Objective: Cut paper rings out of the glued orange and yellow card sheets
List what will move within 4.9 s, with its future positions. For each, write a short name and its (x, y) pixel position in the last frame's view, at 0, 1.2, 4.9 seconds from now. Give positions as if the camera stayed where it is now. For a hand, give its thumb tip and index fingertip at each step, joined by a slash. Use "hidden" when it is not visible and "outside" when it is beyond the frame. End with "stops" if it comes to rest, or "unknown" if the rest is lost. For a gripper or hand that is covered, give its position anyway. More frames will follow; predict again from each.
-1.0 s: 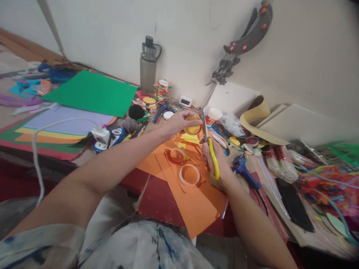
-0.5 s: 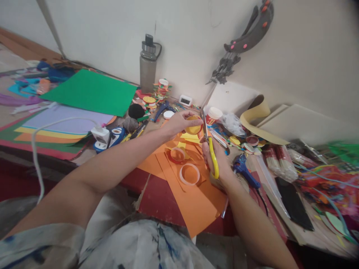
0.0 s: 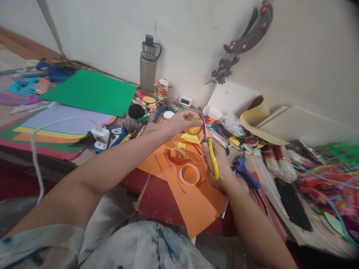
right hand: (199, 142)/(203, 149) (199, 142)/(203, 149) (205, 138)/(205, 141)

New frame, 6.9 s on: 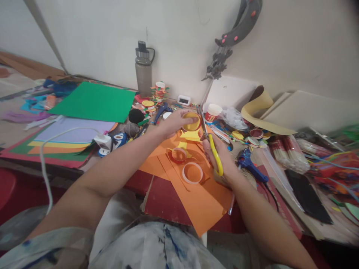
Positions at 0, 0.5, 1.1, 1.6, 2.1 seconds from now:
left hand: (202, 123)/(195, 120) (202, 125)/(199, 123) (201, 126)/(197, 123) (196, 116)/(195, 113) (196, 119)/(193, 116)
right hand: (198, 140)/(204, 147) (199, 140)/(203, 146) (200, 140)/(203, 148) (207, 136)/(204, 141) (201, 138)/(204, 143)

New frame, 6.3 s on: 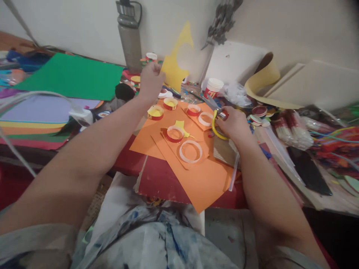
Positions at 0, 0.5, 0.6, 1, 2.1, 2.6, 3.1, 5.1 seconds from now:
yellow-handled scissors: (218, 127) (222, 126) (223, 125) (223, 129) (229, 131) stops
yellow card sheet with round cutouts: (176, 66) (176, 69) (176, 68) (179, 73) (174, 72) (179, 73) (216, 103) (172, 132)
red paper cup ring: (174, 134) (174, 134) (174, 134) (174, 134) (194, 110) stops
white cup rim ring: (191, 152) (191, 152) (191, 152) (191, 152) (211, 117) (216, 113) stops
left hand: (166, 76)/(163, 73) (165, 78)/(164, 77) (166, 78)/(164, 76) (167, 81)/(165, 79) (164, 78)/(162, 77) (167, 81)/(165, 79) (199, 106)/(193, 102) (166, 116)/(164, 110)
right hand: (218, 121)/(219, 112) (224, 120)/(226, 114) (224, 120)/(226, 115) (225, 123)/(225, 122) (219, 125)/(220, 128) (221, 118)/(217, 118) unknown

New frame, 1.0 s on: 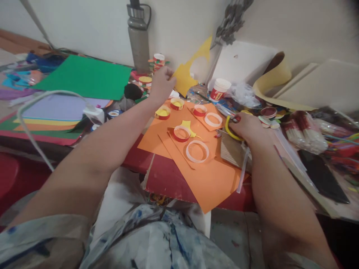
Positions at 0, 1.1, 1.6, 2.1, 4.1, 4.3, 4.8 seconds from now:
yellow-handled scissors: (230, 129) (237, 131) stops
red cup ring with yellow card base: (163, 113) (163, 113) (163, 113) hidden (165, 116) (186, 105) (199, 113)
yellow card sheet with round cutouts: (187, 72) (182, 71) (187, 73) (226, 102) (180, 131) stops
red paper cup ring: (181, 134) (202, 110) (199, 110) stops
white cup rim ring: (197, 152) (218, 117) (224, 113) stops
left hand: (174, 80)/(173, 78) (172, 78)/(170, 76) (174, 81)/(173, 79) (206, 105)/(200, 102) (172, 116)/(171, 109) (191, 102)/(186, 103) (209, 106)/(196, 109)
right hand: (232, 124)/(232, 123) (227, 125)/(229, 129) (228, 118)/(224, 118) unknown

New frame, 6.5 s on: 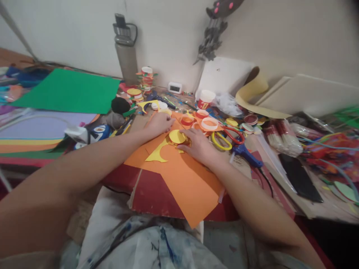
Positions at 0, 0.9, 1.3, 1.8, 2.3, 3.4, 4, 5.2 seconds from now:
red cup ring with yellow card base: (177, 137) (200, 117) (220, 105) (180, 137) (177, 141) (175, 141) (176, 142) (186, 122)
yellow card sheet with round cutouts: (163, 148) (163, 148) (169, 145) (163, 150) (163, 150) (163, 150) (163, 150) (181, 130)
left hand: (173, 121)/(169, 128) (175, 121)/(172, 126) (170, 148)/(176, 138) (171, 130)/(170, 133) (178, 134)/(176, 133) (172, 133)/(166, 134) (170, 146)/(168, 137) (192, 123)/(182, 121)
right hand: (177, 146)/(176, 133) (196, 128)/(199, 114) (215, 115)/(221, 103) (180, 145)/(180, 132) (177, 149)/(178, 137) (173, 150)/(176, 135) (174, 151)/(178, 135) unknown

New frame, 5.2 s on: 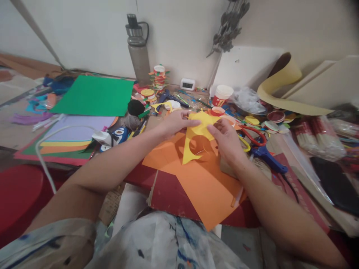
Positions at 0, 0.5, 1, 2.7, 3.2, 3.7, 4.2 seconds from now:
red cup ring with yellow card base: (201, 123) (202, 122) (205, 122) (188, 114) (187, 113) (188, 112) (171, 88)
yellow card sheet with round cutouts: (196, 133) (199, 133) (199, 136) (191, 124) (190, 125) (191, 124) (178, 98)
left hand: (208, 125)/(196, 122) (205, 122)/(199, 123) (213, 130)/(204, 121) (191, 113)/(189, 111) (189, 112)/(187, 110) (191, 110)/(188, 109) (168, 85)/(170, 84)

